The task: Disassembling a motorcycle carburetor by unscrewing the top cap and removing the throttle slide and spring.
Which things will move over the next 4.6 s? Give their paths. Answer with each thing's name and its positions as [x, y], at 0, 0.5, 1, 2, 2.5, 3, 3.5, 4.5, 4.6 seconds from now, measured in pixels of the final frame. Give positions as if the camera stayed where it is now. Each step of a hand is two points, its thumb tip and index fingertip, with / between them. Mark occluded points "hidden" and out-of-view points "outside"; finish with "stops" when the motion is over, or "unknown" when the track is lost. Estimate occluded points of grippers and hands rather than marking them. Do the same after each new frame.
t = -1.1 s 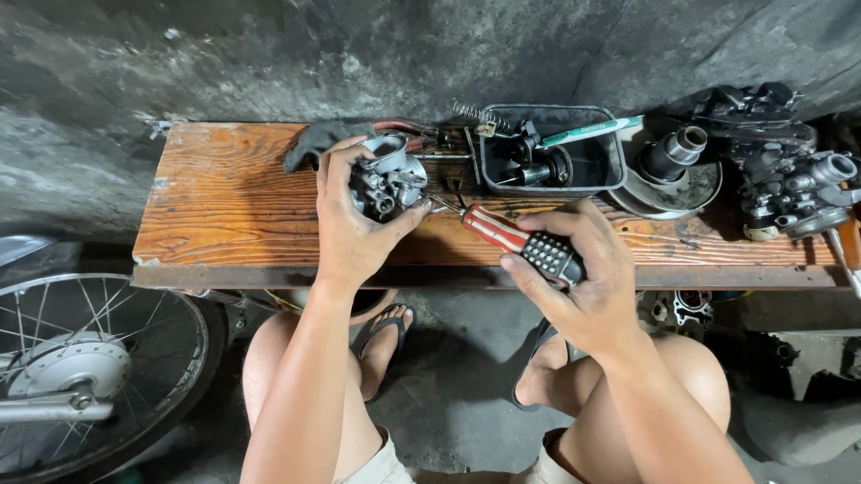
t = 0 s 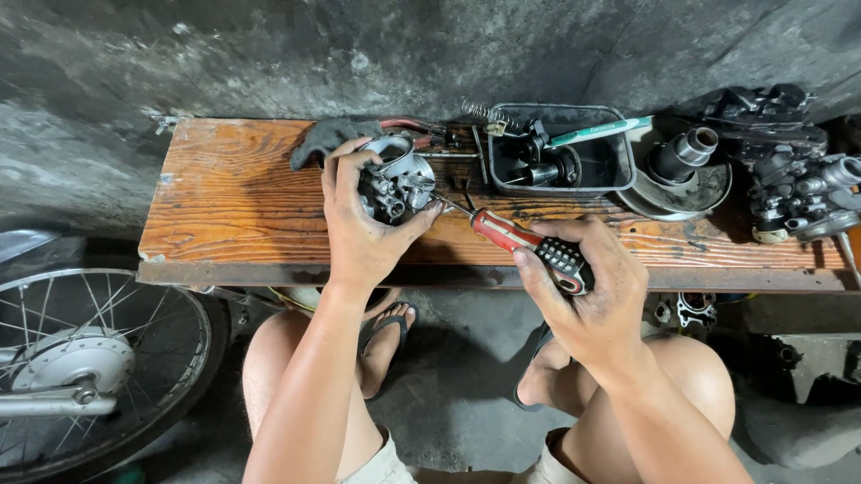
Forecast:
screwdriver with stars-and-stripes handle: [522, 242] [512, 259] [508, 261] [531, 240] [535, 241] [538, 229] [537, 234] stops
left hand: [437, 204]/[378, 165] [435, 208]/[380, 164] [435, 207]/[378, 166] [446, 206]/[399, 163] stops
right hand: [518, 252]/[536, 234] [508, 278]/[515, 251] [502, 286]/[514, 253] [542, 242]/[535, 236] [528, 265]/[523, 229] [518, 254]/[567, 199] [541, 241]/[580, 203] [536, 247]/[585, 199] [531, 248]/[582, 194]

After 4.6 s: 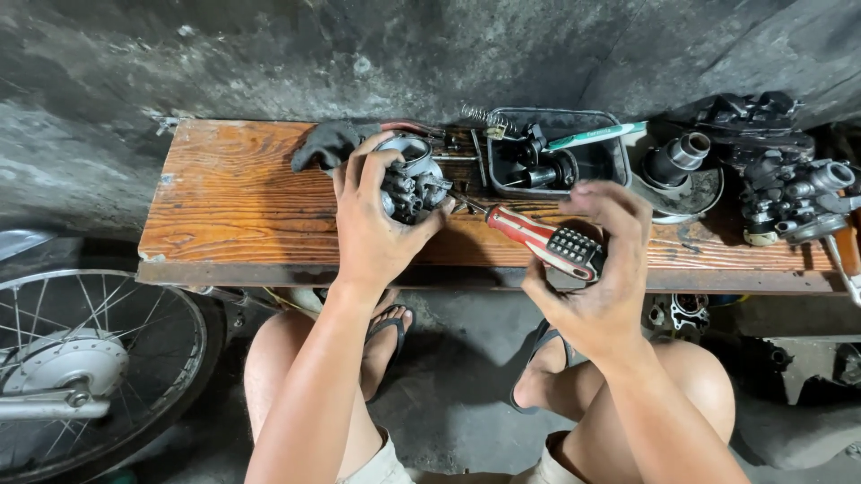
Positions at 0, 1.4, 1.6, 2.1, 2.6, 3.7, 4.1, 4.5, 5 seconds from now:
screwdriver with stars-and-stripes handle: [535, 237] [545, 227] [544, 227] [544, 224] [543, 223] [570, 200] [585, 196] [588, 231] [504, 282]
right hand: [532, 247]/[582, 194] [565, 231]/[595, 185] [533, 246]/[592, 186] [556, 244]/[595, 188] [554, 234]/[589, 189] [584, 194]/[601, 185] [603, 189]/[617, 182] [618, 203]/[630, 185] [462, 230]/[459, 176]

